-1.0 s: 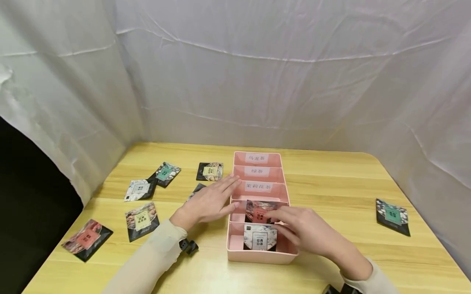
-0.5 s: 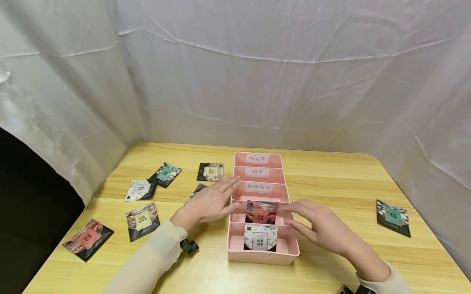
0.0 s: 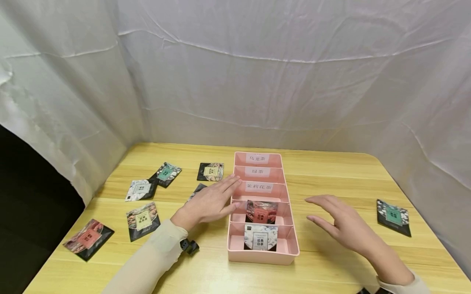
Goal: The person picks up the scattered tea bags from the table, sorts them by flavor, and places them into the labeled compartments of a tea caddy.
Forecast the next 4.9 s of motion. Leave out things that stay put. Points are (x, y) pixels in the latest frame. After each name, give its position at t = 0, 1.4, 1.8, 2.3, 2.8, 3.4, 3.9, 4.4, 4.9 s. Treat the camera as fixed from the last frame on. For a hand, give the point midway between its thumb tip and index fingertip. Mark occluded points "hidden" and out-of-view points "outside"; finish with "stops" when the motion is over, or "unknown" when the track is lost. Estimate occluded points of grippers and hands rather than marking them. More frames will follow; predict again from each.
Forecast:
teal and black floral tea bag: (393, 217) (393, 217) (389, 213) (392, 214) (394, 215) (395, 215) (390, 212) (389, 214) (380, 216)
right hand: (308, 209) (365, 201) (381, 202) (391, 206) (394, 211) (398, 209) (396, 208) (394, 207) (386, 209)

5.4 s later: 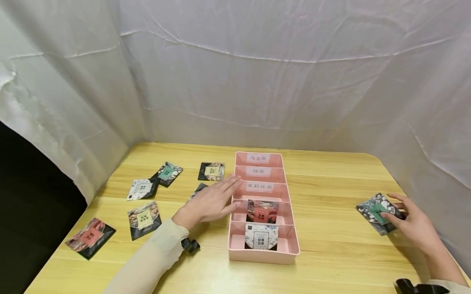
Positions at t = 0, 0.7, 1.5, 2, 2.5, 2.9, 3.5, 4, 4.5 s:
teal and black floral tea bag: (380, 213) (363, 201) (333, 186) (315, 179) (299, 176) (286, 176) (271, 182) (263, 188) (259, 193)
right hand: (385, 204) (370, 190) (339, 174) (321, 168) (307, 165) (292, 167) (276, 173) (269, 180) (265, 187)

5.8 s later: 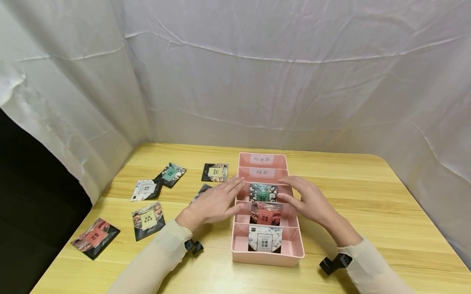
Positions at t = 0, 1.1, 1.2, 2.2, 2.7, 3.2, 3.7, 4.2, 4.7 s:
green and black tea bag: (202, 191) (202, 191) (202, 191) (202, 191) (202, 191) (216, 198) (213, 198) (211, 198) (218, 203)
right hand: (279, 189) (285, 207) stops

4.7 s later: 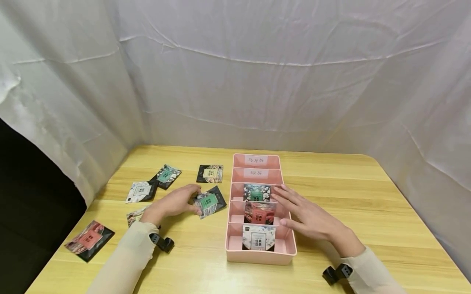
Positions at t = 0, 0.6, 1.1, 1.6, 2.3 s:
green and black tea bag: (209, 202) (210, 198) (209, 189) (207, 183) (206, 174)
left hand: (204, 202) (201, 198) (201, 190) (199, 183) (203, 165)

